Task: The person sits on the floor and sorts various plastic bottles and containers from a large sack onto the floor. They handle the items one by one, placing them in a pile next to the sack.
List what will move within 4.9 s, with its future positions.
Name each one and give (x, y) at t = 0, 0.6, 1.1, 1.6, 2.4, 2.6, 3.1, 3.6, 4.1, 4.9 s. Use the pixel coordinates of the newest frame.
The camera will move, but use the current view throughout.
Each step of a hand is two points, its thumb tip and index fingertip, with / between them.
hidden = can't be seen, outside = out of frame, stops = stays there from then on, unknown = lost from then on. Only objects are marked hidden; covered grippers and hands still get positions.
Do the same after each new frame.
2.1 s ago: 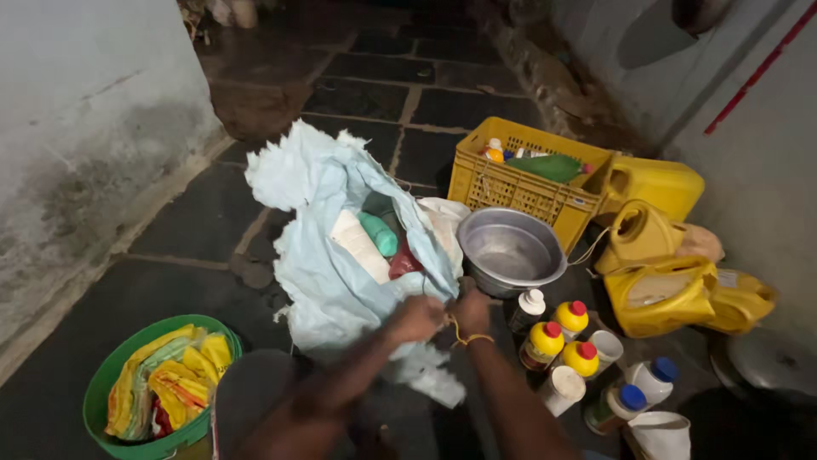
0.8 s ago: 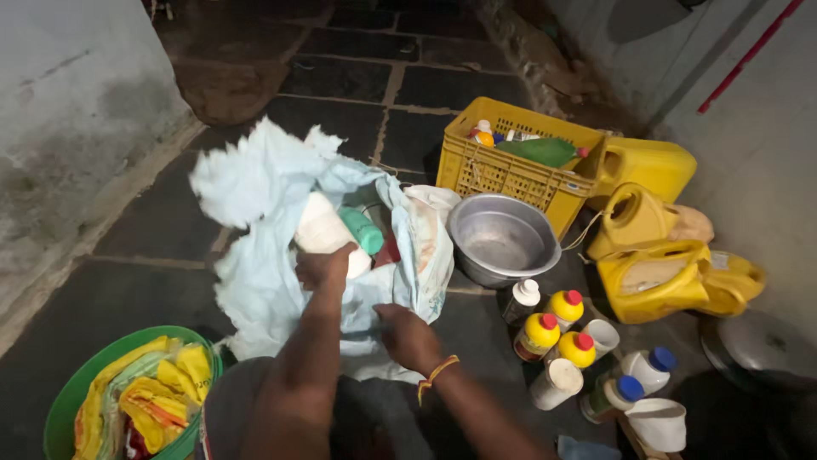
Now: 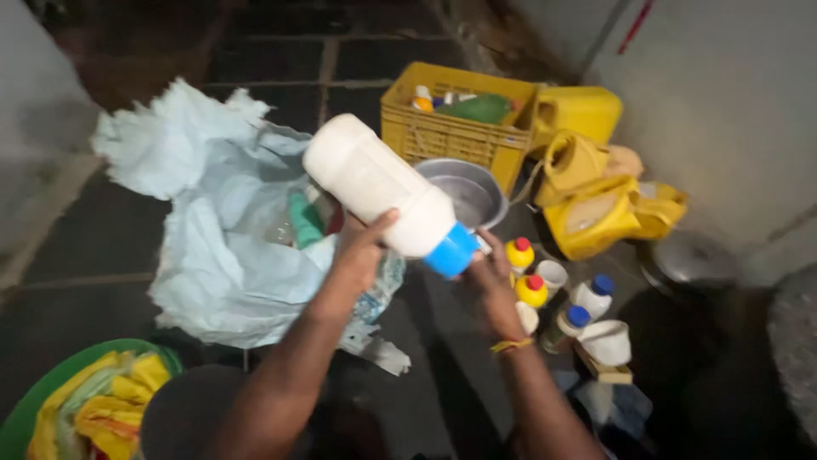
light blue woven sack: (249, 230) (249, 230) (249, 230) (249, 230) (267, 237) (255, 233) (276, 240) stops
large white jar with light blue lid: (387, 192) (493, 323) (532, 368) (552, 354) (560, 341) stops
red plastic bottle: (334, 220) (334, 220) (334, 220) (334, 220) (334, 220) (334, 220) (334, 220) (328, 220) (288, 221) (490, 309)
left hand: (394, 213)/(381, 190) (475, 320)/(474, 326) (477, 363)/(463, 359) (467, 360)/(450, 365) (341, 227)/(324, 221) (372, 249)/(368, 231) (332, 237)/(320, 229) (342, 234)/(313, 222) (310, 235)/(269, 206) (484, 320)/(484, 299)
right hand: (480, 254)/(477, 239) (507, 333)/(530, 300) (543, 357)/(553, 333) (572, 333)/(579, 317) (406, 288)/(417, 251) (356, 236)/(383, 202) (384, 227)/(385, 207) (388, 282)/(391, 258) (434, 302)/(437, 282) (510, 307)/(511, 290)

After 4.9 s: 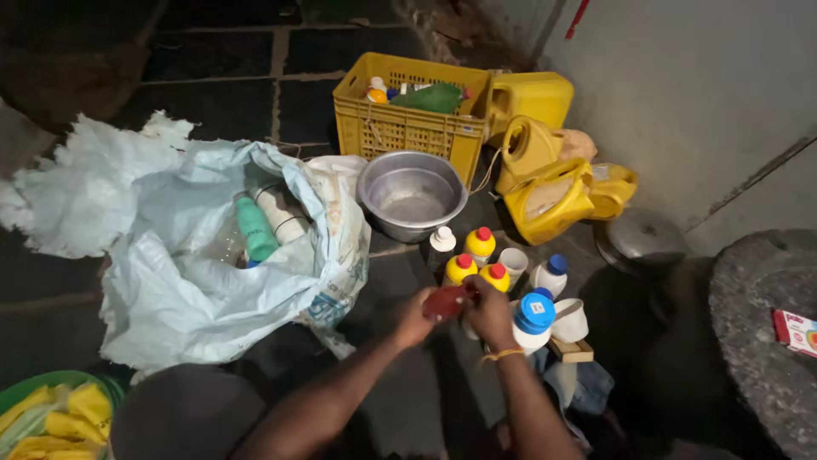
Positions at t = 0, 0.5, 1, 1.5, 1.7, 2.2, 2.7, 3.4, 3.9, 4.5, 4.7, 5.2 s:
light blue woven sack: (223, 249) (223, 249) (223, 249) (223, 249) (223, 249) (223, 249) (223, 249) (223, 249) (223, 249) (223, 249) (223, 249) (196, 261)
red plastic bottle: (447, 303) (442, 292) (452, 288) (429, 295) (435, 286) stops
teal green bottle: (255, 227) (255, 227) (255, 227) (255, 227) (255, 227) (243, 217) (334, 196) (452, 316) (447, 318) (440, 324) stops
left hand: (443, 313)/(442, 292) (431, 306)/(427, 286) (450, 308)/(440, 310) (277, 197)/(282, 200) (248, 231)/(234, 236) (261, 223)/(264, 248) (355, 236)/(357, 241) (439, 336)/(433, 316) (431, 340)/(435, 334) (434, 305)/(435, 300) (321, 228)/(321, 231) (286, 245)/(277, 248)
right hand: (466, 299)/(466, 282) (451, 283)/(448, 275) (446, 282)/(449, 262) (436, 287)/(440, 276) (400, 296)/(400, 275) (385, 305)/(382, 292) (417, 269)/(412, 267) (455, 307)/(469, 284) (456, 322)/(457, 294) (455, 319)/(459, 284) (426, 291)/(442, 268) (258, 269)/(243, 245)

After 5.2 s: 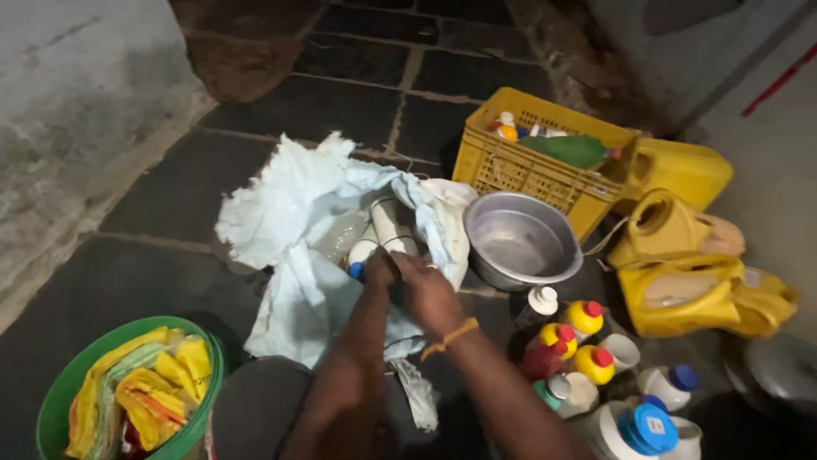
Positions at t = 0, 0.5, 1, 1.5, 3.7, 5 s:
light blue woven sack: (351, 262) (343, 264) (352, 257) (374, 276) (374, 276) (388, 279)
white bottle with dark blue cap: (393, 227) (392, 229) (383, 228) (459, 259) (582, 422) (582, 422)
left hand: (403, 258)/(392, 257) (415, 252)/(417, 259) (394, 244)/(374, 251) (441, 226)/(405, 205) (502, 323)/(505, 324) (332, 189)/(333, 194)
right hand: (401, 286)/(394, 258) (413, 311)/(417, 314) (422, 322)/(421, 309) (499, 330)/(506, 300) (534, 362)/(538, 341) (506, 223)/(503, 226)

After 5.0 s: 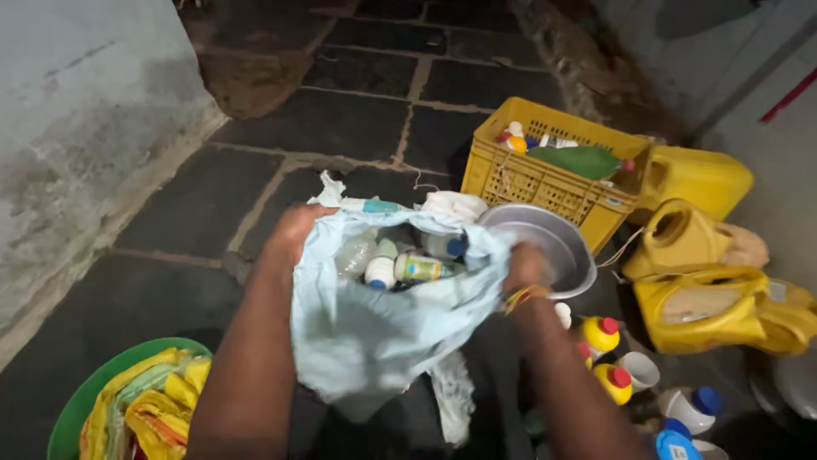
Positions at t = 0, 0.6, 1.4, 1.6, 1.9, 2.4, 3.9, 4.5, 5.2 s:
light blue woven sack: (389, 300) (430, 302) (418, 308) (410, 309) (420, 316) (413, 312) (409, 315) (402, 297) (417, 297)
left hand: (333, 209)/(335, 212) (359, 217)/(371, 223) (399, 278)/(375, 215) (369, 258)/(344, 212) (345, 236)/(350, 235) (336, 230)/(326, 242) (330, 268)/(326, 267) (433, 330)/(430, 302) (426, 320)/(371, 308)
right hand: (511, 240)/(509, 243) (537, 255)/(551, 259) (476, 318)/(464, 308) (478, 321)/(464, 313) (477, 329)/(464, 323) (505, 331)/(525, 330) (531, 256)/(542, 251) (463, 330)/(455, 326) (471, 323)/(457, 314)

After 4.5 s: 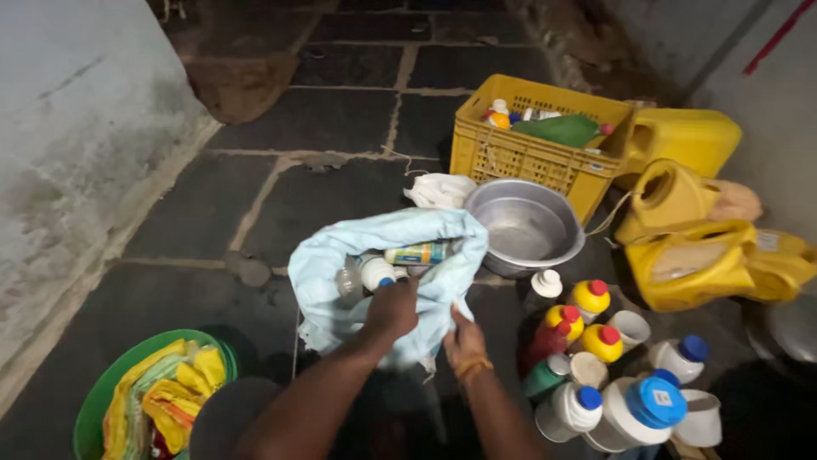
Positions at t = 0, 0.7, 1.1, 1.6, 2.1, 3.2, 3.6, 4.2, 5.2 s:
light blue woven sack: (387, 281) (399, 280) (398, 285) (408, 288) (403, 287) (411, 285) (411, 283) (421, 291) (414, 297)
left hand: (417, 310)/(414, 283) (409, 300)/(354, 292) (359, 312)/(372, 314) (358, 313)/(369, 319) (372, 300)/(339, 302) (372, 286)/(354, 286) (431, 264)/(428, 231) (400, 205)/(398, 198) (355, 239)/(359, 239)
right hand: (451, 309)/(444, 306) (457, 301)/(444, 294) (446, 307)/(428, 301) (458, 294)/(449, 298) (442, 317)/(443, 327) (469, 304)/(485, 314) (408, 332)/(432, 294) (425, 336)/(430, 311) (472, 237)/(477, 235)

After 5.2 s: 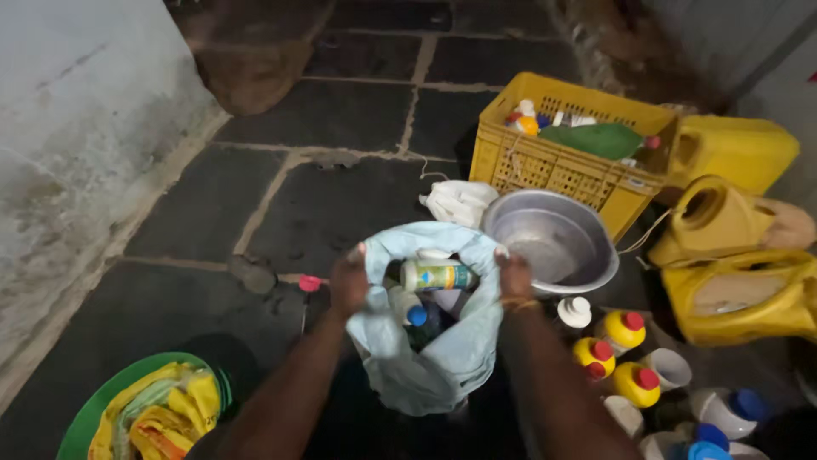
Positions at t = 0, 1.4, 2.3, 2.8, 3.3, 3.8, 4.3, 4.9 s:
blue-capped bottle with yellow-green label: (437, 275) (440, 292) (578, 352) (563, 340) (562, 341) (570, 337) (577, 360) (577, 360)
left hand: (365, 253)/(369, 252) (414, 289)/(410, 269) (560, 391)/(546, 346) (558, 378)/(552, 339) (565, 374)/(566, 338) (566, 353)/(568, 331) (458, 294)/(451, 282) (424, 319)/(423, 308)
right hand: (496, 254)/(501, 251) (479, 369)/(477, 348) (594, 351)/(614, 317) (567, 351)/(574, 308) (564, 347)/(571, 316) (566, 348)/(583, 321) (484, 351)/(481, 342) (428, 338)/(433, 319)

